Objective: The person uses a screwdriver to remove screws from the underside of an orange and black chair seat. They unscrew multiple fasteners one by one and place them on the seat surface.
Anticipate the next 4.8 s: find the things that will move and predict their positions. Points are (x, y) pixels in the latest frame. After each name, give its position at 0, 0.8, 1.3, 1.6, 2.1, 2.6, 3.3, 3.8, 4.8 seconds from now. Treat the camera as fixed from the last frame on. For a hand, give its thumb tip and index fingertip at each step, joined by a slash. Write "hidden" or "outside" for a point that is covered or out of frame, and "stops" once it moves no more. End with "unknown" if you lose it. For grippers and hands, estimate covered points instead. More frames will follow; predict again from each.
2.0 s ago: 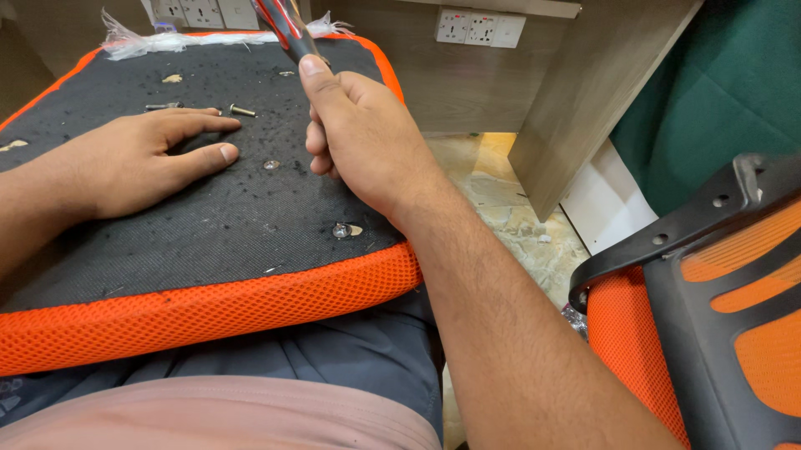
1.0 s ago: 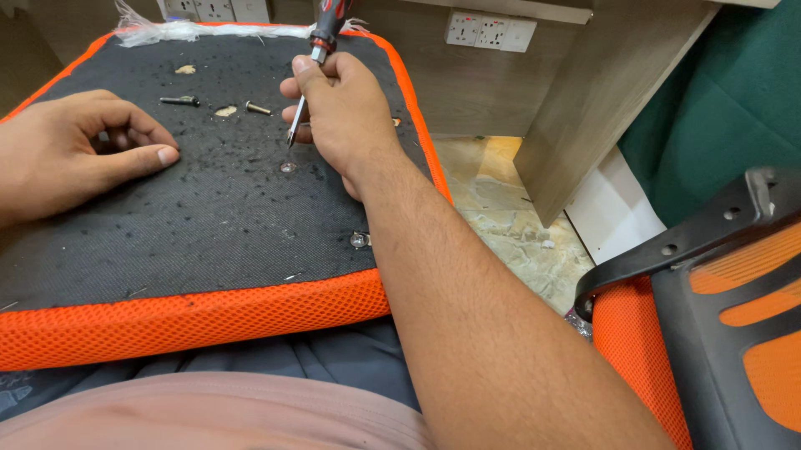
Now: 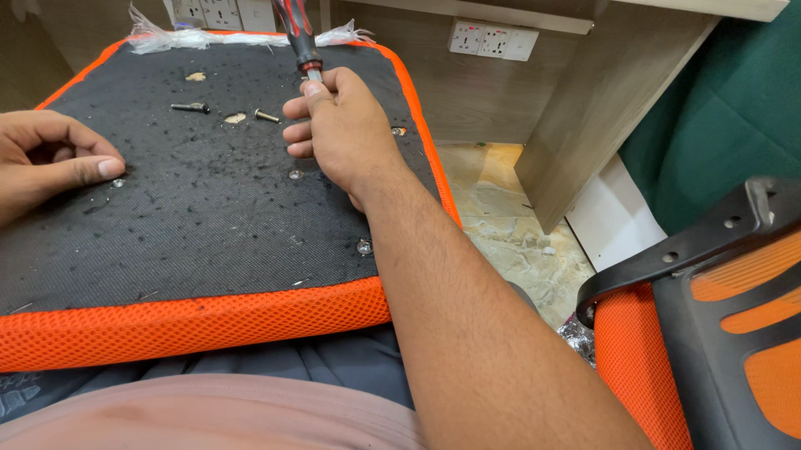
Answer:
red and black screwdriver: (309, 63) (329, 62) (329, 66) (292, 26) (186, 47) (225, 53) (205, 69) (199, 65) (108, 68)
orange and black chair seat: (223, 188) (226, 187) (255, 183) (287, 178) (283, 177) (297, 176) (293, 170) (293, 169) (300, 173)
short black screw: hidden hidden hidden hidden hidden (101, 169) (68, 197) (79, 207) (108, 189)
left hand: (113, 169)/(115, 166) (65, 174)/(68, 173) (117, 157)/(114, 157) (154, 147)/(145, 140) (124, 166)/(133, 157) (134, 185)/(143, 179) (71, 211)/(108, 182) (58, 207)/(109, 180) (85, 185)/(105, 177)
right hand: (312, 82)/(302, 93) (330, 84)/(320, 91) (334, 94)/(321, 93) (290, 55)/(277, 54) (185, 77)/(174, 68) (221, 92)/(221, 76) (204, 101)/(203, 92) (202, 101)/(198, 88) (91, 105)/(91, 103)

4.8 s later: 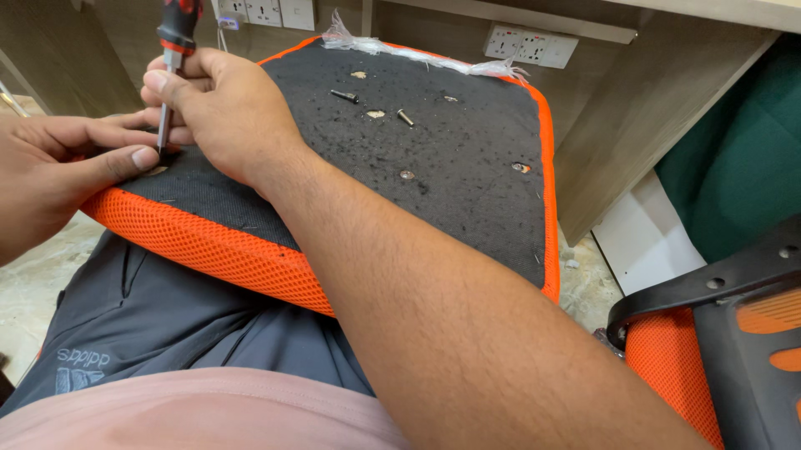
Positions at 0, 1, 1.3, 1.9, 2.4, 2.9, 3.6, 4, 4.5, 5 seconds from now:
red and black screwdriver: (176, 44) (152, 31) (117, 28) (101, 32) (104, 27) (94, 35) (130, 34) (118, 40) (102, 33) (124, 42)
left hand: (144, 151)/(161, 145) (155, 163)/(172, 155) (149, 165)/(170, 158) (147, 174)/(165, 166) (143, 181)/(165, 167) (139, 181)/(157, 167) (139, 177)/(156, 152) (141, 176)/(160, 157) (132, 123)/(154, 142) (152, 121)/(168, 115)
right hand: (158, 77)/(157, 75) (135, 69)/(134, 53) (108, 73)/(117, 58) (111, 78)/(95, 67) (106, 83)/(91, 58) (101, 98)/(105, 81) (128, 81)/(107, 62) (110, 86)/(97, 66) (119, 100)/(101, 76) (113, 105)/(116, 85)

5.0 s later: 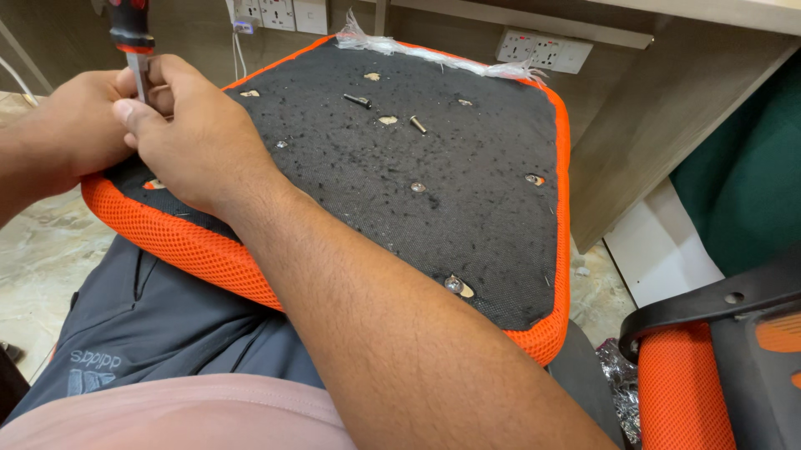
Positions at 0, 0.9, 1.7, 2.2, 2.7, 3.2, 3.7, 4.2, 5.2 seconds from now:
red and black screwdriver: (134, 45) (93, 59) (114, 54) (115, 47) (96, 57) (140, 60) (135, 62) (135, 64) (119, 63)
left hand: (163, 123)/(178, 116) (141, 147)/(150, 142) (136, 148)/(151, 147) (141, 145)/(156, 143) (149, 148)/(161, 144) (155, 145)/(167, 142) (152, 141)/(156, 143) (158, 148)/(170, 144) (153, 144)/(154, 153)
right hand: (123, 108)/(126, 88) (90, 110)/(118, 104) (106, 92)/(100, 92) (114, 97)/(108, 88) (110, 116)/(127, 103) (124, 111)/(158, 116) (116, 114)/(131, 104) (127, 109)/(114, 96) (110, 94)/(98, 96)

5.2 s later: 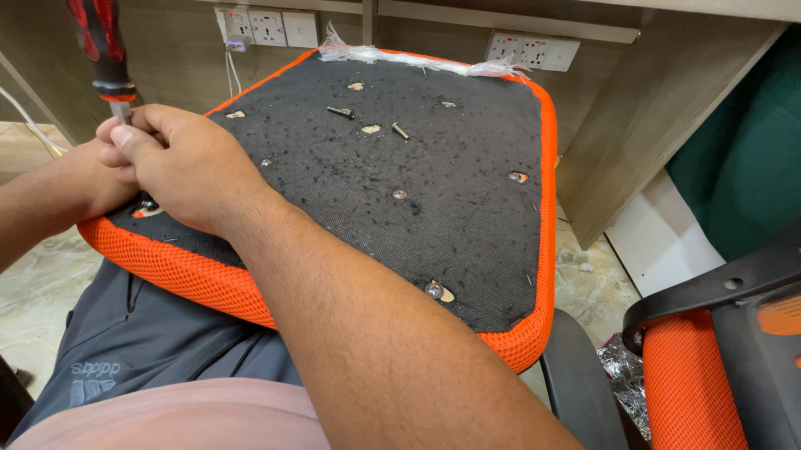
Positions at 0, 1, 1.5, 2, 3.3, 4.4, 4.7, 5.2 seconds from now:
red and black screwdriver: (116, 93) (114, 97) (131, 93) (134, 94) (67, 89) (59, 119) (230, 84) (321, 121)
orange and black chair seat: (337, 176) (337, 176) (339, 176) (339, 176) (307, 174) (271, 190) (252, 202) (276, 207)
long black bolt: (340, 111) (340, 111) (340, 111) (340, 111) (340, 111) (340, 111) (325, 116) (298, 125)
short black screw: (149, 205) (150, 203) (152, 204) (152, 203) (97, 208) (74, 242) hidden hidden
left hand: (153, 167)/(154, 175) (161, 161)/(165, 153) (163, 167)/(175, 161) (161, 167)/(166, 169) (134, 167)/(131, 159) (142, 139)/(126, 114) (184, 135)/(168, 112) (287, 172)/(287, 145)
right hand: (108, 123)/(97, 125) (111, 145)/(121, 132) (120, 140)/(119, 134) (91, 115)/(91, 119) (41, 136)/(53, 142) (59, 147)/(49, 152) (218, 93)/(209, 97) (323, 98)/(321, 99)

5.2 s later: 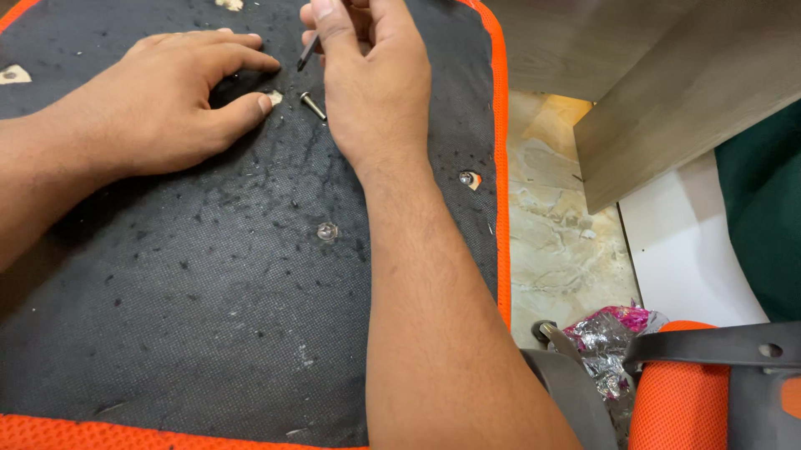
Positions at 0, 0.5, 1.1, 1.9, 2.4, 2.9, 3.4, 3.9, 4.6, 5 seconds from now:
red and black screwdriver: (318, 35) (344, 2) (312, 1) (261, 23) (351, 10) (328, 37) (356, 47) outside outside outside
long black bolt: (277, 46) (228, 59) (156, 42) hidden hidden hidden hidden hidden hidden (217, 96)
silver screw: (313, 106) (313, 106) (313, 106) (268, 73) (349, 66) (357, 47) (365, 28) (373, 8) (369, 2) (367, 1)
small metal washer: (227, 40) (227, 40) (227, 40) (227, 40) (227, 40) hidden hidden hidden outside outside
left hand: (264, 106)/(265, 60) (258, 84)/(260, 71) (147, 44)/(151, 39) (165, 113)/(160, 94) (197, 92)/(185, 58) (314, 111)/(287, 93) (338, 48)/(309, 50) (367, 34)/(337, 20) (337, 10)/(335, 14) (335, 13)/(337, 17)
right hand: outside (328, 4)/(323, 3) outside/(302, 3) outside outside (360, 9)/(352, 7) (386, 21)/(380, 27) (422, 5)/(414, 7) outside outside/(388, 0)

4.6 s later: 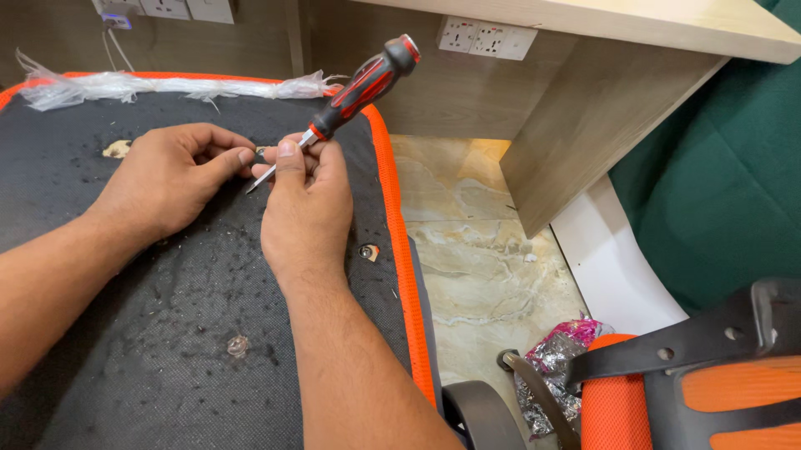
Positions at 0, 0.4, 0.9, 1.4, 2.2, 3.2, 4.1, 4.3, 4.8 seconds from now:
red and black screwdriver: (328, 120) (321, 116) (326, 111) (321, 118) (316, 65) (312, 64) (319, 67) (320, 68) (266, 63)
silver screw: (259, 151) (258, 150) (273, 138) (264, 144) (256, 135) (272, 139) (269, 145) (272, 147) hidden
small metal washer: (260, 151) (259, 152) (275, 138) (265, 143) hidden hidden hidden hidden hidden
left hand: (239, 157)/(240, 155) (237, 159)/(243, 156) (258, 140)/(258, 141) (258, 134)/(255, 122) (257, 142)/(260, 127) (269, 141)/(273, 124) (262, 148)/(264, 136) (265, 154)/(261, 144) (252, 154)/(245, 147)
right hand: (289, 144)/(282, 147) (278, 147)/(273, 150) (286, 138)/(279, 141) (283, 142)/(277, 145) (290, 93)/(288, 92) (285, 98)/(283, 95) (292, 97)/(289, 91) (293, 97)/(291, 93) (258, 105)/(255, 104)

